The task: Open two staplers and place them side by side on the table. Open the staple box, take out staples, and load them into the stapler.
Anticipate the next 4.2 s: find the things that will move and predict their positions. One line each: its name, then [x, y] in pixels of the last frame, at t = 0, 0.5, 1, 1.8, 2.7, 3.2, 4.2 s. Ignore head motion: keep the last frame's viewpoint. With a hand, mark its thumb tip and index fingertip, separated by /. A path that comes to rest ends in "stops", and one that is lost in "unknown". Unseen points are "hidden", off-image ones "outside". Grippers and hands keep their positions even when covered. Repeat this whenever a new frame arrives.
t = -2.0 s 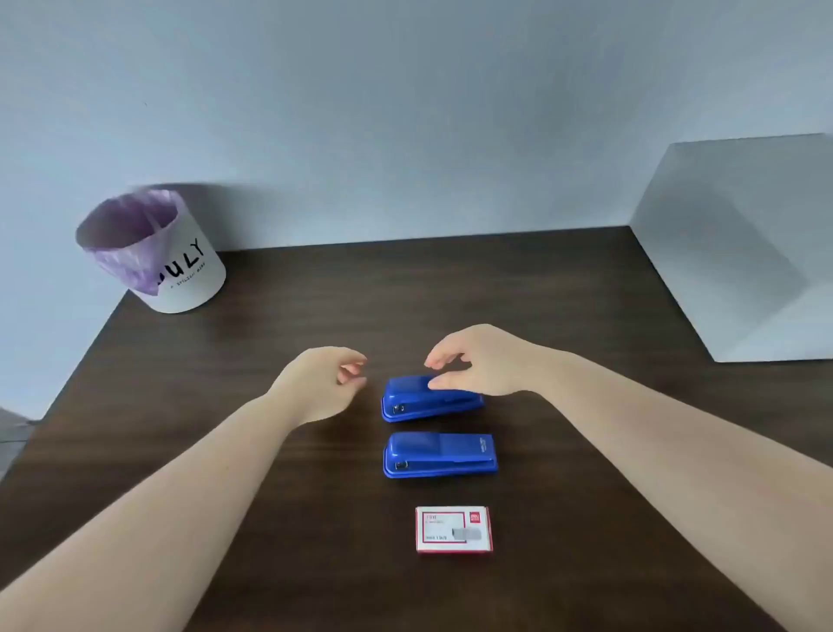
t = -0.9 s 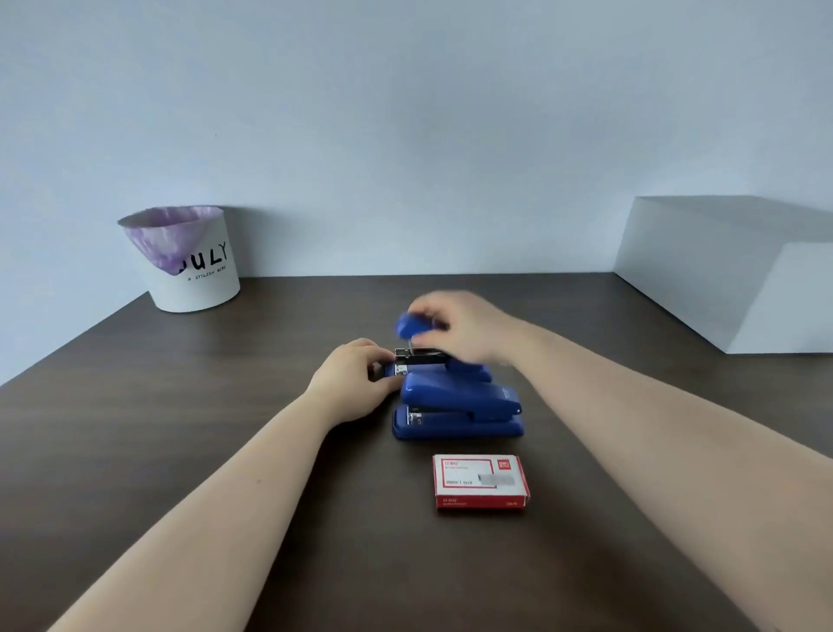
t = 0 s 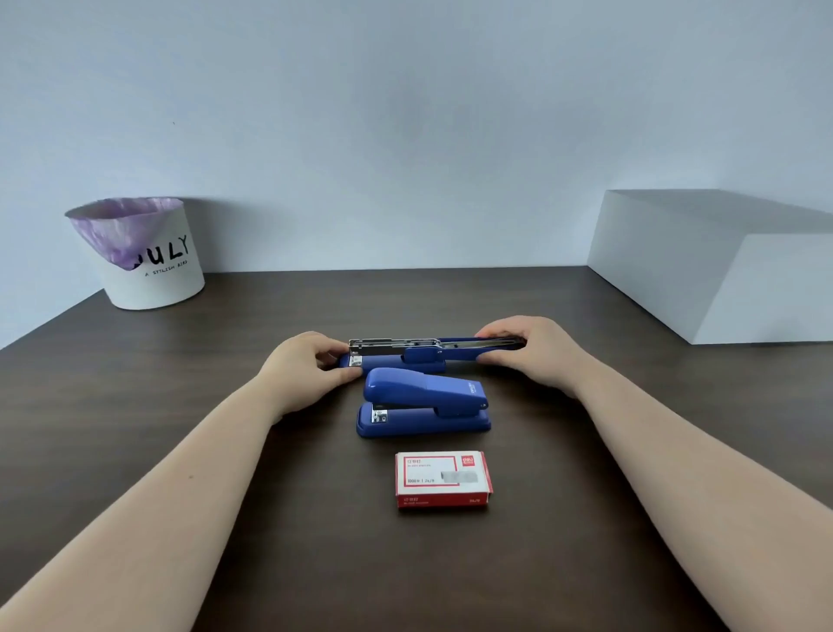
blue stapler: [423, 401] [423, 401] [405, 398] [413, 401] stops
left hand: [358, 366]/[351, 345] [333, 356]/[340, 336] [370, 428]/[384, 400] [369, 425]/[363, 400] [358, 423]/[355, 369] [367, 367]/[364, 369] [435, 506]/[430, 448]
right hand: [480, 356]/[476, 340] [404, 400]/[389, 361] [401, 393]/[387, 357] [464, 350]/[459, 295] [491, 393]/[477, 360] [461, 372]/[455, 361] [468, 489]/[455, 452]

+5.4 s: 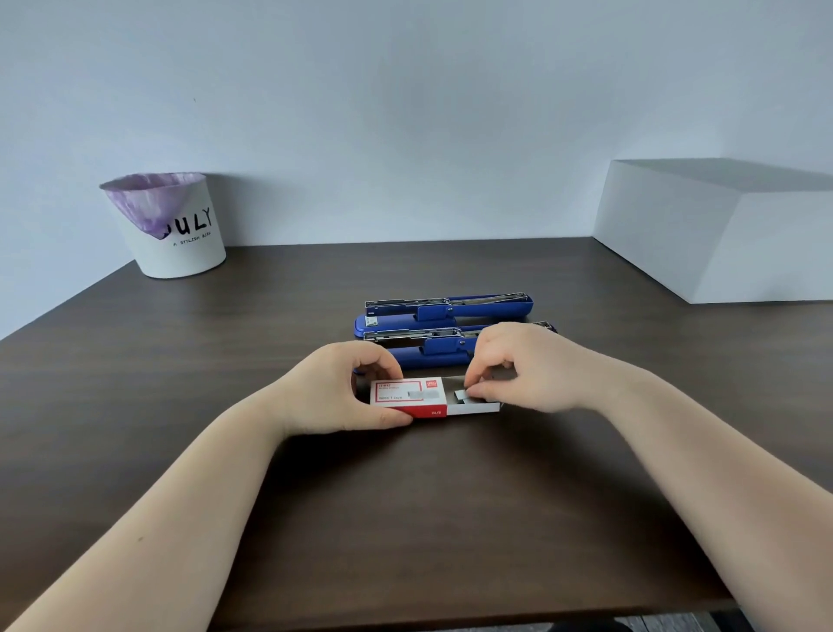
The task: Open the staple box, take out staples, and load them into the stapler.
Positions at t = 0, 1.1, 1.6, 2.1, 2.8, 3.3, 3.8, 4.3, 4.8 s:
blue stapler: [419, 313] [419, 313] [419, 313] [419, 313] [406, 313] [401, 311] [399, 312] stops
strip of staples: hidden [468, 374] [452, 324] [455, 287] [421, 294] [413, 301] [406, 302] hidden hidden
left hand: [411, 415]/[406, 380] [414, 414]/[409, 379] [417, 421]/[413, 372] [390, 353]/[387, 340] [363, 330]/[362, 310] stops
right hand: [465, 390]/[460, 394] [462, 384]/[455, 372] [454, 335]/[442, 322] [460, 289]/[445, 277] [426, 291]/[418, 288] [417, 296]/[409, 294] [410, 300]/[401, 296] [433, 293]/[433, 310] [407, 294]/[398, 308]

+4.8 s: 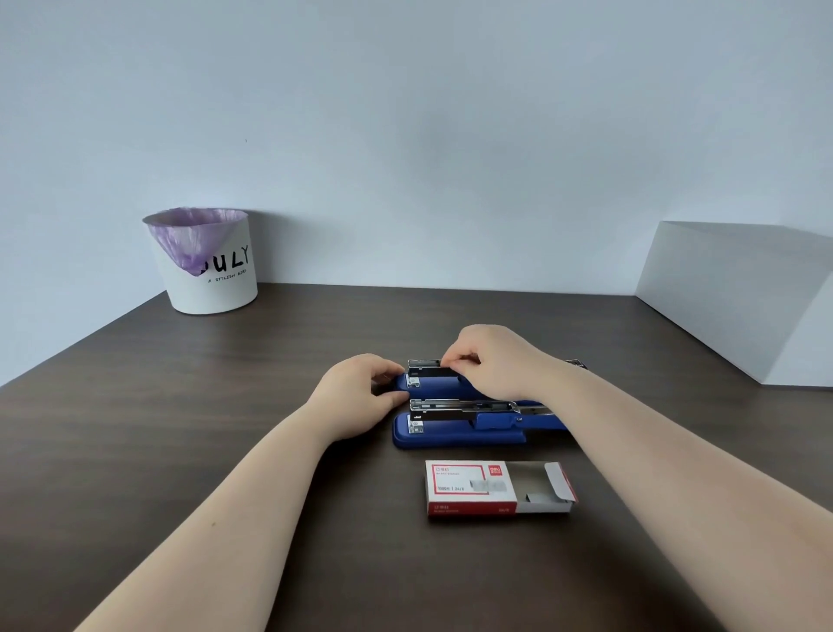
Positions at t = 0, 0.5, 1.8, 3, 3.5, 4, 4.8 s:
blue stapler: [445, 382] [462, 377] stops
strip of staples: [539, 498] [539, 498] [534, 482] [478, 398] [478, 399] [485, 403] hidden
left hand: [404, 388]/[408, 367] [380, 388]/[379, 396] [457, 519]/[448, 477] [424, 446]/[414, 411] [425, 441]/[416, 410] [426, 441]/[418, 414] [424, 440]/[413, 403]
right hand: [456, 356]/[443, 369] [513, 457]/[511, 455] [526, 485]/[520, 484] [481, 395]/[464, 383] [478, 397]/[461, 381] [495, 385]/[496, 400] [471, 397]/[474, 416]

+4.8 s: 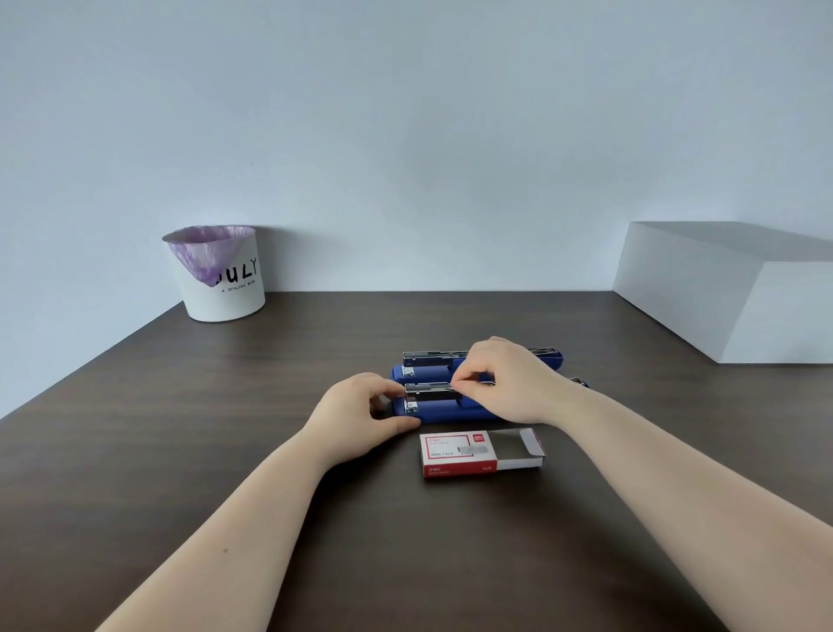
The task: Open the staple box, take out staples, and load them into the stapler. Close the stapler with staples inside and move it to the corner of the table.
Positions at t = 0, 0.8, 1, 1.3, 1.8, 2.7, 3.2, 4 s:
left hand: [418, 417]/[408, 388] [447, 480]/[441, 438] [450, 484]/[447, 440] [450, 486]/[446, 443] [431, 458]/[433, 412] [407, 372]/[400, 359] [405, 371]/[398, 358] [392, 362]/[383, 342]
right hand: [457, 378]/[460, 395] [513, 469]/[496, 415] [511, 451]/[485, 425] [507, 444]/[480, 429] [548, 396]/[537, 392] [532, 369]/[530, 362] [495, 323]/[501, 286] [447, 337]/[441, 318]

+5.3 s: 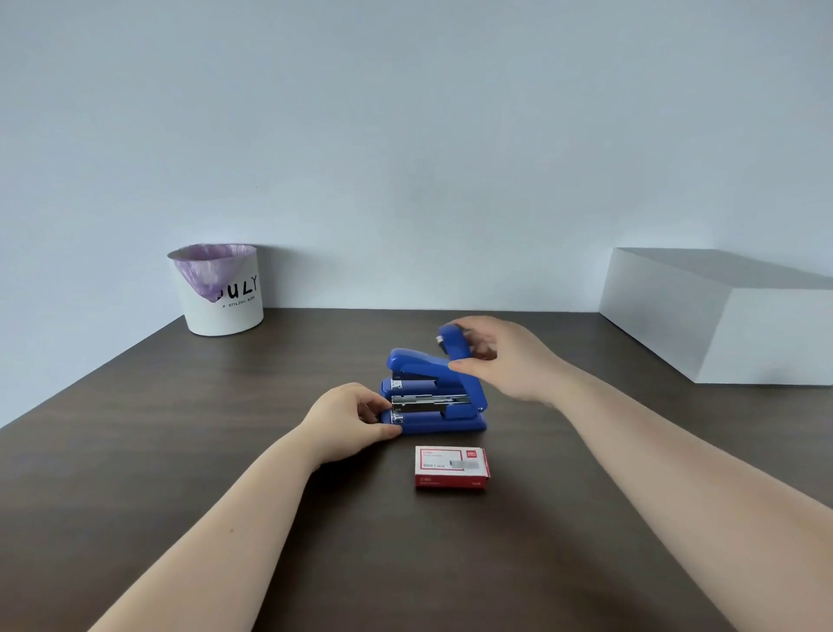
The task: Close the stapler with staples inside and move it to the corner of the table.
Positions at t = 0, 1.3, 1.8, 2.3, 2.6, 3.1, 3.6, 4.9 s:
blue stapler: [420, 370] [420, 370] [425, 366] [463, 367] [501, 359] [514, 346] [561, 316] [595, 307]
left hand: [402, 428]/[395, 412] [392, 430]/[390, 413] [394, 419]/[389, 408] [381, 411]/[389, 409] [380, 392]/[385, 400] [431, 351]/[430, 360] [465, 335]/[462, 343] [476, 332]/[474, 335]
right hand: [450, 366]/[440, 331] [462, 367]/[464, 353] [451, 377]/[447, 365] [484, 376]/[493, 367] [513, 369]/[528, 365] [528, 361]/[540, 361] [574, 325]/[587, 329] [608, 317]/[620, 311]

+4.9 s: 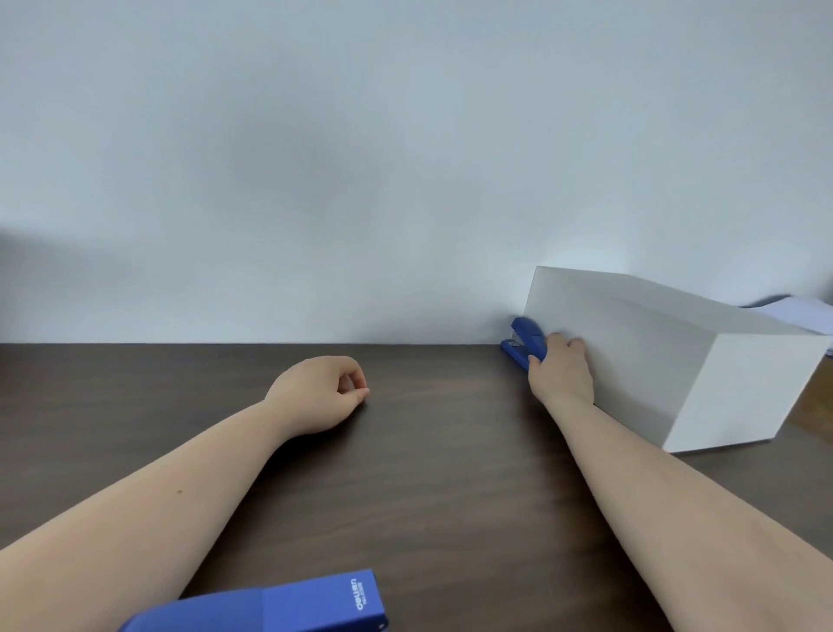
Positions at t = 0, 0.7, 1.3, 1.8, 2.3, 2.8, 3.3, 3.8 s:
blue stapler: [267, 609] [267, 609] [265, 631] [324, 505] [404, 388] [484, 347] [503, 343] [503, 342]
left hand: [367, 387]/[364, 391] [355, 392]/[355, 397] [354, 395]/[355, 398] [351, 392]/[350, 396] [338, 375]/[336, 382] [344, 368]/[342, 374] stops
right hand: [538, 356]/[550, 347] [320, 595]/[293, 529] [304, 612]/[295, 568] [353, 507]/[349, 474] [415, 394]/[428, 384] [490, 354]/[507, 351] [518, 353]/[528, 339] [512, 345]/[533, 334]

